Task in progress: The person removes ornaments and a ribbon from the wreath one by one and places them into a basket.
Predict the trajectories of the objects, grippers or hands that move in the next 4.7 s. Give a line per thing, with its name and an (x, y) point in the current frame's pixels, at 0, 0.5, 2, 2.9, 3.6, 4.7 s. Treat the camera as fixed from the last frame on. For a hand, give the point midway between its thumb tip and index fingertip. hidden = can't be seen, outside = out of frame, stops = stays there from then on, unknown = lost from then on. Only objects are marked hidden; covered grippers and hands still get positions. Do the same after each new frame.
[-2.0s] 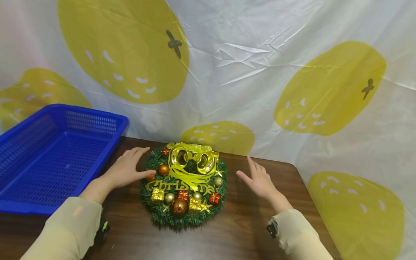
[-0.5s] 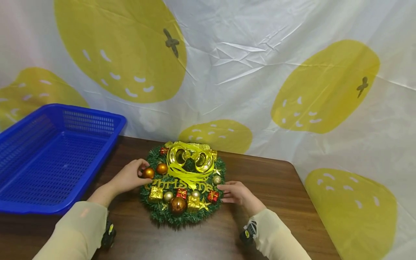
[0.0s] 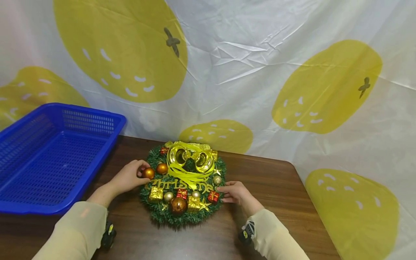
small orange ball ornament: (149, 173) (149, 170) (148, 148) (116, 127) (89, 130) (54, 183)
left hand: (156, 172) (156, 168) (155, 145) (128, 125) (104, 127) unknown

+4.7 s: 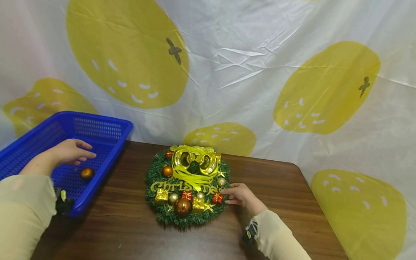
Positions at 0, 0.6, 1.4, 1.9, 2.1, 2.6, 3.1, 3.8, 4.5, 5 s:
small orange ball ornament: (168, 171) (168, 171) (168, 171) (168, 171) (168, 171) (167, 170) (166, 168) (160, 157) (154, 150) (150, 146)

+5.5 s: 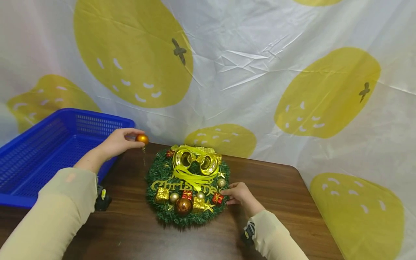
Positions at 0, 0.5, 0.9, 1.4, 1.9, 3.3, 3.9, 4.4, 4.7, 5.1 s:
small orange ball ornament: (142, 139) (125, 134) (110, 133) (92, 140) (93, 163) (62, 192) stops
left hand: (152, 138) (136, 133) (122, 131) (106, 139) (105, 151) (170, 162) (179, 180) (181, 190) stops

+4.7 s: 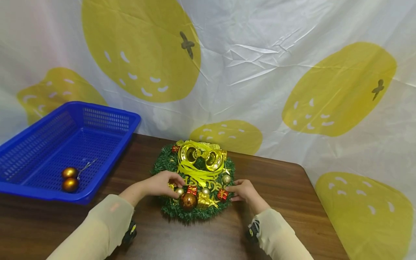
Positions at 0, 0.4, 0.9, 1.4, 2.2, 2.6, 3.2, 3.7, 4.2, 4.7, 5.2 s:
small pale gold ball ornament: (179, 191) (179, 188) (179, 179) (176, 173) (167, 161) (156, 150) (131, 141) (110, 138) (101, 148) (90, 162) (90, 162)
left hand: (187, 188) (187, 185) (185, 177) (183, 170) (175, 158) (166, 147) (143, 137) (124, 136) (116, 146) (112, 147) (133, 143)

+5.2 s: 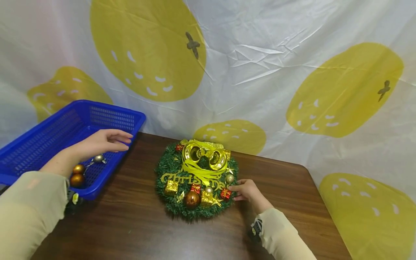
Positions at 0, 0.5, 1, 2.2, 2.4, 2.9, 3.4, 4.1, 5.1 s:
large glossy bronze ball ornament: (193, 199) (193, 199) (193, 199) (193, 199) (192, 200) (195, 196) (193, 183) (187, 173) (166, 150)
left hand: (138, 142) (173, 156) (191, 171) (197, 196) (197, 197) (198, 193) (198, 180) (192, 170) (172, 149)

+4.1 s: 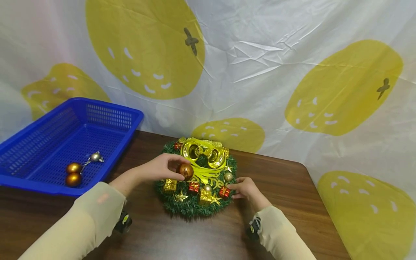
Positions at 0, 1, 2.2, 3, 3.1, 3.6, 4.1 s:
large glossy bronze ball ornament: (185, 171) (164, 149) (107, 130) (87, 134) (88, 138) (90, 148) (84, 172)
left hand: (191, 168) (170, 147) (119, 126) (99, 131) (101, 135) (103, 145) (110, 135)

